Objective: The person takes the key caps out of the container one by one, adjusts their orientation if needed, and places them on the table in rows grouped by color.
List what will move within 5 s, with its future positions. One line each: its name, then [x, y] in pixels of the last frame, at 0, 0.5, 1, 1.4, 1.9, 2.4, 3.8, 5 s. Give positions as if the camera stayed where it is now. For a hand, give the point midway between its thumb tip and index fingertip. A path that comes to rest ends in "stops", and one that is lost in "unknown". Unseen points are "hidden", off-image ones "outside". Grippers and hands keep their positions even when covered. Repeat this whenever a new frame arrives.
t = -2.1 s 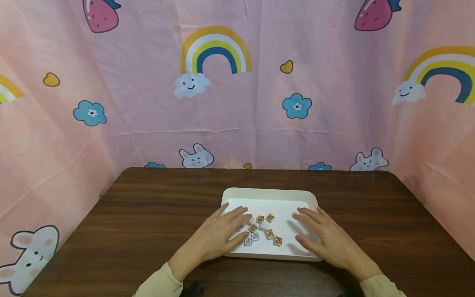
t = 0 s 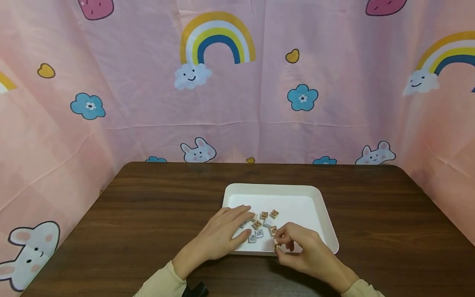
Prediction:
beige keycap: [278, 245] [266, 256] [259, 282] [255, 279] [252, 286] [246, 286] [238, 286] [238, 286]
right hand: [269, 247] [260, 261] [247, 282] [242, 277] [242, 288] [236, 288] [259, 236] [264, 229]

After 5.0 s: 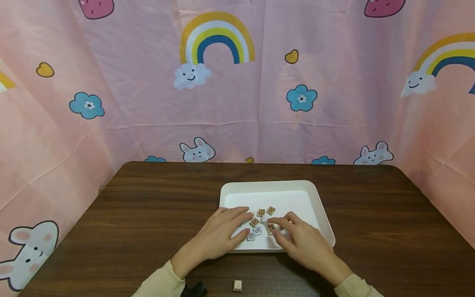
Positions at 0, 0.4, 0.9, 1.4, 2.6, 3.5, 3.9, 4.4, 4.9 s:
beige keycap with dark print: [272, 228] [277, 227] [284, 227] [281, 223] [271, 246] [257, 281] [258, 279] [257, 271] [258, 264]
right hand: [263, 228] [264, 233] [268, 229] [268, 221] [258, 250] [245, 285] [245, 283] [245, 274] [246, 266]

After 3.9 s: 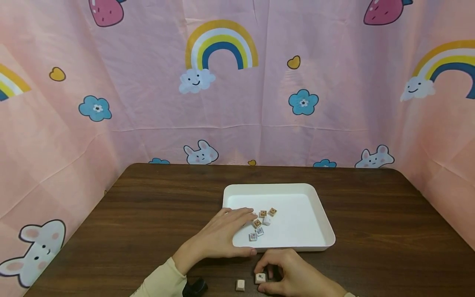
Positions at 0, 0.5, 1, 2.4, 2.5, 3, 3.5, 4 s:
white plastic tray: [277, 217] [276, 213] [275, 210] stops
beige keycap: [240, 285] [240, 285] [240, 285] [240, 284] [240, 285] [243, 267] stops
beige keycap with dark print: [260, 278] [260, 270] [261, 264] hidden hidden hidden hidden hidden
left hand: [250, 233] [248, 230] [248, 227] [247, 223] stops
right hand: [249, 281] [248, 273] [249, 265] [232, 287] [231, 287] [235, 270] stops

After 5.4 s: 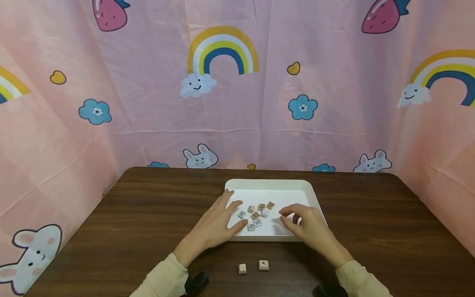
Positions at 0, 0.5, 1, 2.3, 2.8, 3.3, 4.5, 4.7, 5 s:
beige keycap: [270, 205] [272, 206] [270, 212] [279, 211] [284, 223] [283, 256] [280, 264] stops
right hand: [272, 216] [266, 210] [269, 218] [269, 212] [275, 223] [274, 255] [271, 265] [271, 265] [274, 257]

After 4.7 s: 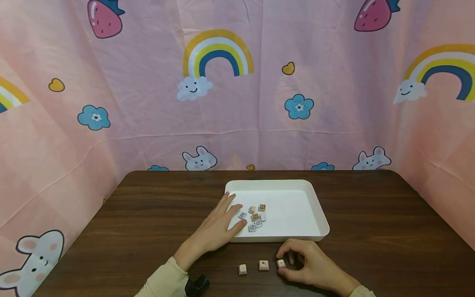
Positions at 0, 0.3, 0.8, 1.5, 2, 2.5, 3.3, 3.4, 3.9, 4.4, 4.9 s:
beige keycap: [262, 208] [262, 208] [262, 208] [262, 208] [262, 208] [261, 208] [279, 207] [279, 204] [284, 200] [296, 213] [294, 232]
right hand: [270, 265] [274, 257] [283, 238] [273, 220] [268, 220] [257, 212] [264, 207] [265, 202] [274, 199] [287, 215] [285, 237]

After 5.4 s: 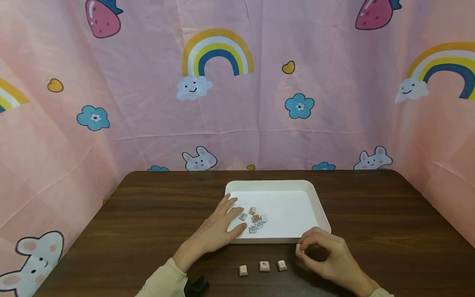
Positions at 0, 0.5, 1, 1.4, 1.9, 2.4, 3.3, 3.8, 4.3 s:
beige keycap: [298, 248] [297, 263] stops
right hand: [291, 253] [290, 267] [288, 267] [289, 260] [289, 245] [287, 229] [259, 220] [253, 222] [261, 216]

